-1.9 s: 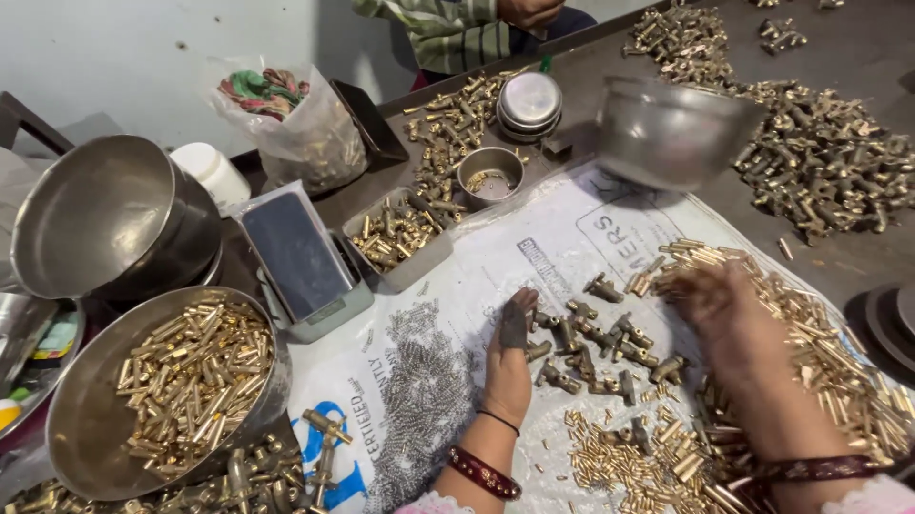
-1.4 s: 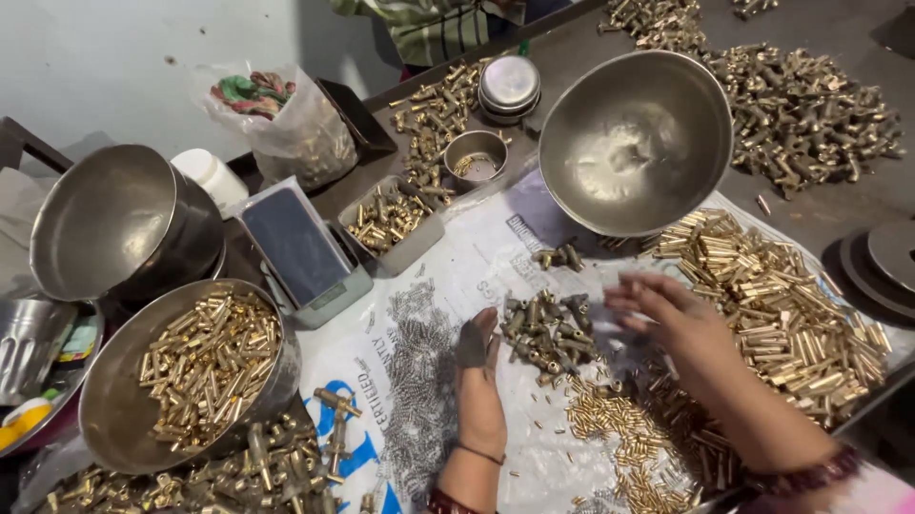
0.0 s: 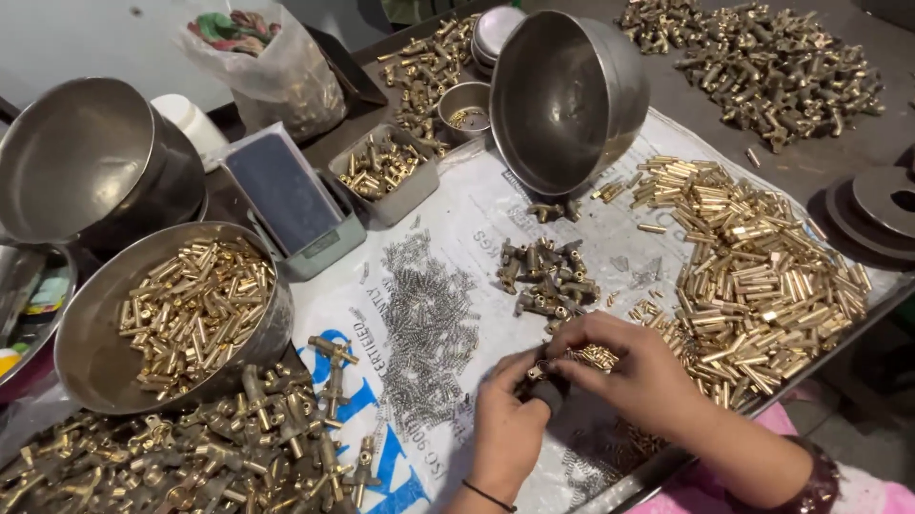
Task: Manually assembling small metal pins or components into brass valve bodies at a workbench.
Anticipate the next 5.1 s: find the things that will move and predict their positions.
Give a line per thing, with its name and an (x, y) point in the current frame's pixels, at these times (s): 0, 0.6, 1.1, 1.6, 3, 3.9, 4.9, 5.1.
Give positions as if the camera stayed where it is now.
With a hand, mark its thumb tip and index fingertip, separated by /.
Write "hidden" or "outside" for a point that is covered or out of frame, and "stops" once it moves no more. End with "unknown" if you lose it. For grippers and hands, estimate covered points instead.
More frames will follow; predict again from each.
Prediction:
handful of brass valve bodies: (538, 377) (527, 378) (538, 376) (541, 399) (528, 398) (518, 377) (524, 374) (524, 373)
left hand: (549, 390)/(550, 352) (551, 386)/(553, 365) (538, 400)/(548, 367) (539, 378)/(557, 390) (518, 370)/(537, 391) (533, 383)/(532, 350) (543, 388)/(553, 367) (539, 390)/(551, 363)
right hand: (560, 371)/(555, 354) (619, 237)/(622, 213) (567, 343)/(553, 333) (564, 377)/(549, 332) (552, 339)/(551, 325) (595, 340)/(589, 319) (624, 317)/(610, 291) (605, 312)/(597, 297)

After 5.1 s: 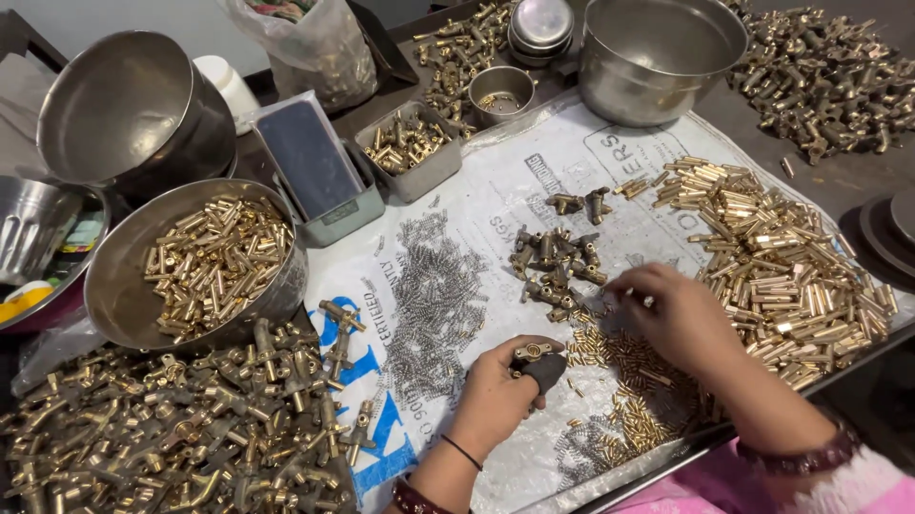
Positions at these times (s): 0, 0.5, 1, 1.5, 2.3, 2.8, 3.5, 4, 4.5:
handful of brass valve bodies: (530, 356) (534, 355) (533, 359) (517, 354) (530, 380) (504, 365) (502, 372) (513, 381) (505, 379)
left hand: (543, 373)/(558, 349) (539, 378)/(553, 346) (539, 381)/(550, 353) (524, 376)/(547, 340) (532, 372)/(542, 362) (492, 321)/(527, 349) (484, 316)/(512, 348) (499, 340)/(520, 350) (505, 338)/(525, 349)
right hand: (618, 304)/(612, 288) (584, 318)/(577, 297) (582, 355)/(554, 320) (644, 322)/(648, 298) (547, 354)/(539, 336) (557, 375)/(543, 352) (531, 358)/(516, 342) (534, 363)/(531, 346) (544, 314)/(550, 285)

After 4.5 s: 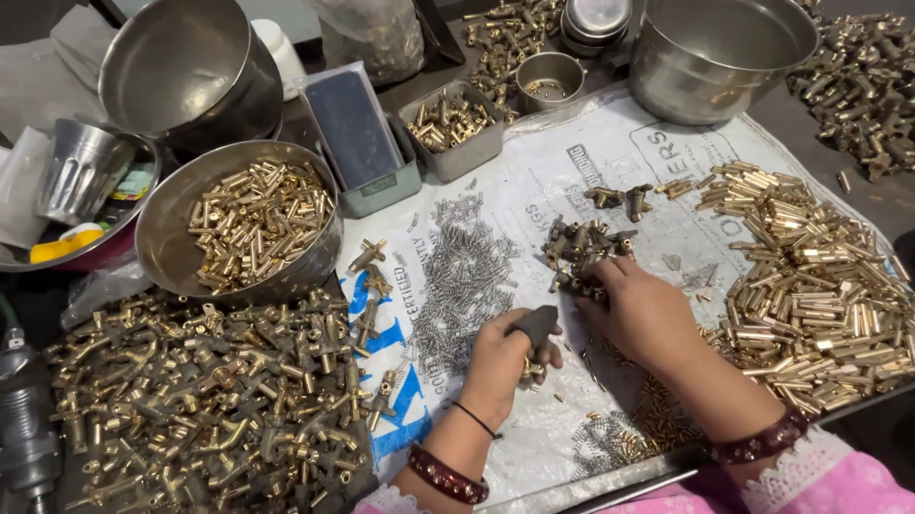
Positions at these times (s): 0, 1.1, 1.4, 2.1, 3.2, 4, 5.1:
handful of brass valve bodies: (535, 363) (534, 344) (539, 341) (552, 343) (563, 348) (543, 362) (536, 366)
left hand: (539, 322)/(558, 335) (539, 337)/(554, 314) (543, 335)/(558, 316) (573, 357)/(578, 332) (581, 366)/(580, 345) (553, 312)/(573, 342) (535, 322)/(558, 330)
right hand: (580, 303)/(589, 275) (599, 372)/(589, 357) (579, 439)/(576, 426) (585, 337)/(583, 325) (587, 325)/(580, 316) (605, 346)/(591, 324) (567, 348)/(568, 335)

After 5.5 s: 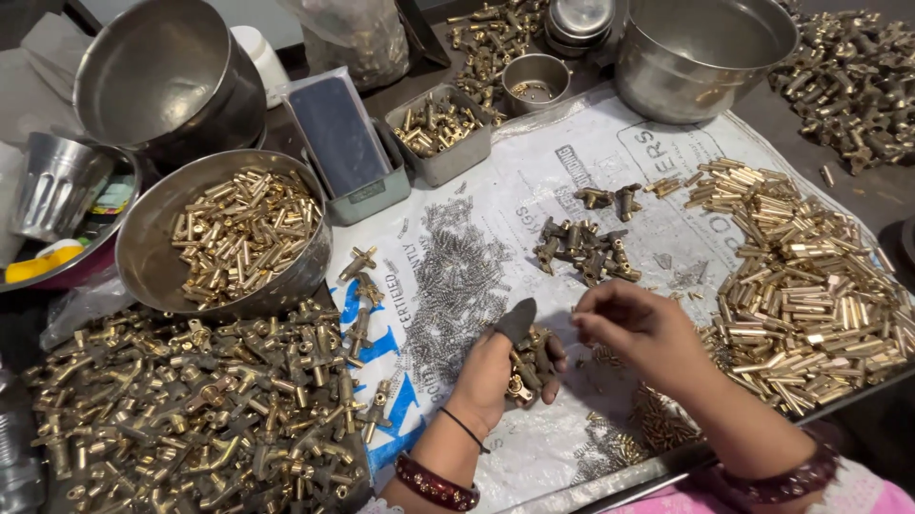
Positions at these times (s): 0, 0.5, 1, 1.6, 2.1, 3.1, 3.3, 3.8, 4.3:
handful of brass valve bodies: (529, 367) (526, 358) (521, 354) (525, 352) (536, 364) (546, 350) (550, 350) stops
left hand: (522, 305)/(554, 343) (515, 318)/(534, 316) (496, 300)/(534, 326) (507, 302)/(543, 333) (539, 325)/(562, 344) (551, 361)/(568, 338) (553, 361)/(573, 338) (563, 357)/(572, 341) (562, 366)/(574, 343)
right hand: (585, 323)/(582, 314) (548, 344)/(554, 331) (557, 348)/(563, 336) (572, 348)/(567, 324) (586, 267)/(576, 259) (763, 259)/(753, 242) (745, 285)/(728, 265) (698, 280)/(708, 266) (575, 323)/(571, 317)

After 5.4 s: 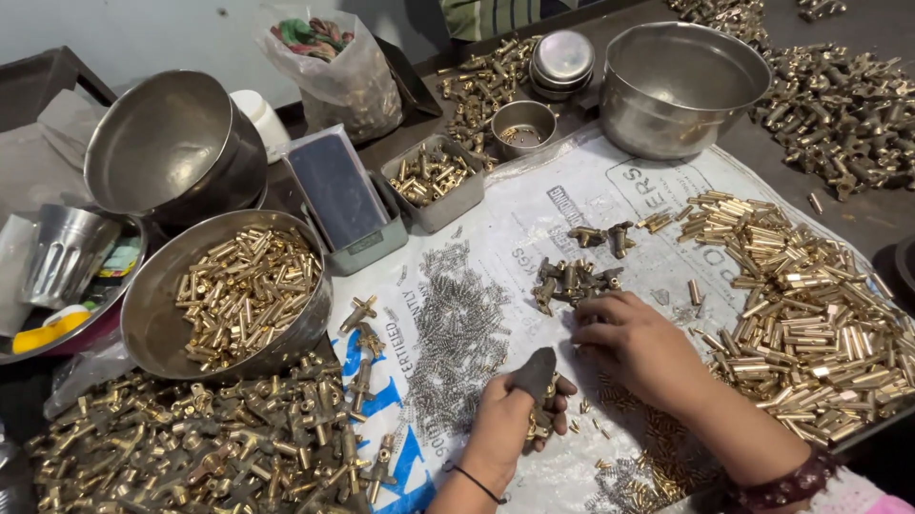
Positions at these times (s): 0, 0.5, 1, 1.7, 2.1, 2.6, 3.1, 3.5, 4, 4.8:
handful of brass valve bodies: (542, 410) (533, 407) (533, 409) (542, 427) (546, 414) (538, 405) (548, 392) (568, 410) (554, 399) (563, 401)
left hand: (542, 367)/(563, 396) (519, 346)/(550, 384) (518, 354)/(542, 375) (547, 397)/(563, 394) (561, 407)/(567, 368) (538, 385)/(549, 343) (557, 401)/(569, 375) (587, 423)/(590, 395) (571, 411)/(585, 378) (582, 416)/(587, 398)
right hand: (587, 358)/(574, 339) (577, 350)/(578, 337) (556, 388)/(555, 374) (628, 359)/(611, 325) (598, 359)/(590, 338) (633, 369)/(612, 348) (639, 400)/(620, 366) (608, 392)/(596, 376) (661, 299)/(667, 284) (588, 366)/(586, 361)

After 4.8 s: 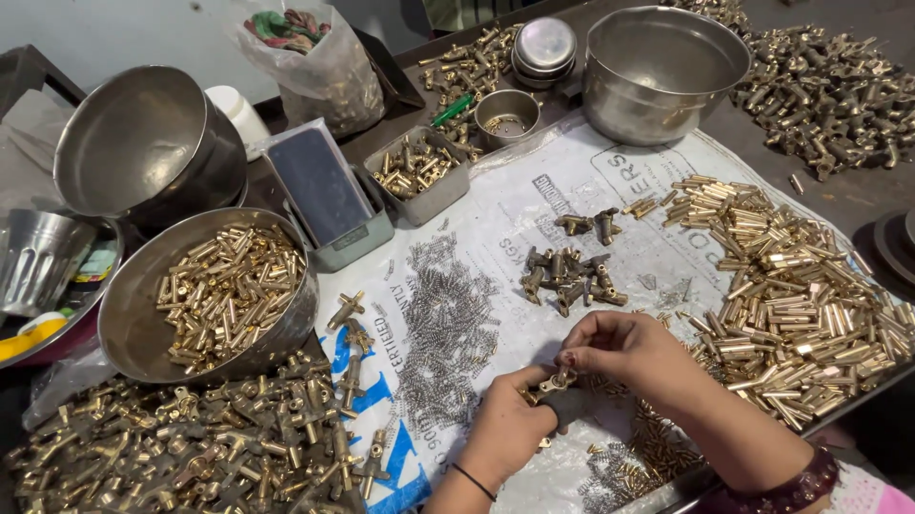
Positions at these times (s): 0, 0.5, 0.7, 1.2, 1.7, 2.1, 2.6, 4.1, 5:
handful of brass valve bodies: (550, 391) (539, 422) (535, 415) (528, 405) (527, 410) (531, 416) hidden hidden hidden
left hand: (569, 405)/(574, 387) (552, 391)/(572, 396) (537, 368)/(560, 382) (516, 349)/(547, 371) (515, 362)/(531, 361) (530, 373)/(546, 371) (491, 375)/(498, 358) (565, 393)/(572, 357) (573, 383)/(579, 362)
right hand: (574, 355)/(571, 350) (573, 390)/(566, 370) (591, 334)/(579, 318) (568, 357)/(565, 342) (559, 399)/(552, 373) (557, 398)/(562, 381) (571, 389)/(565, 369) (587, 355)/(576, 340) (687, 328)/(693, 312)

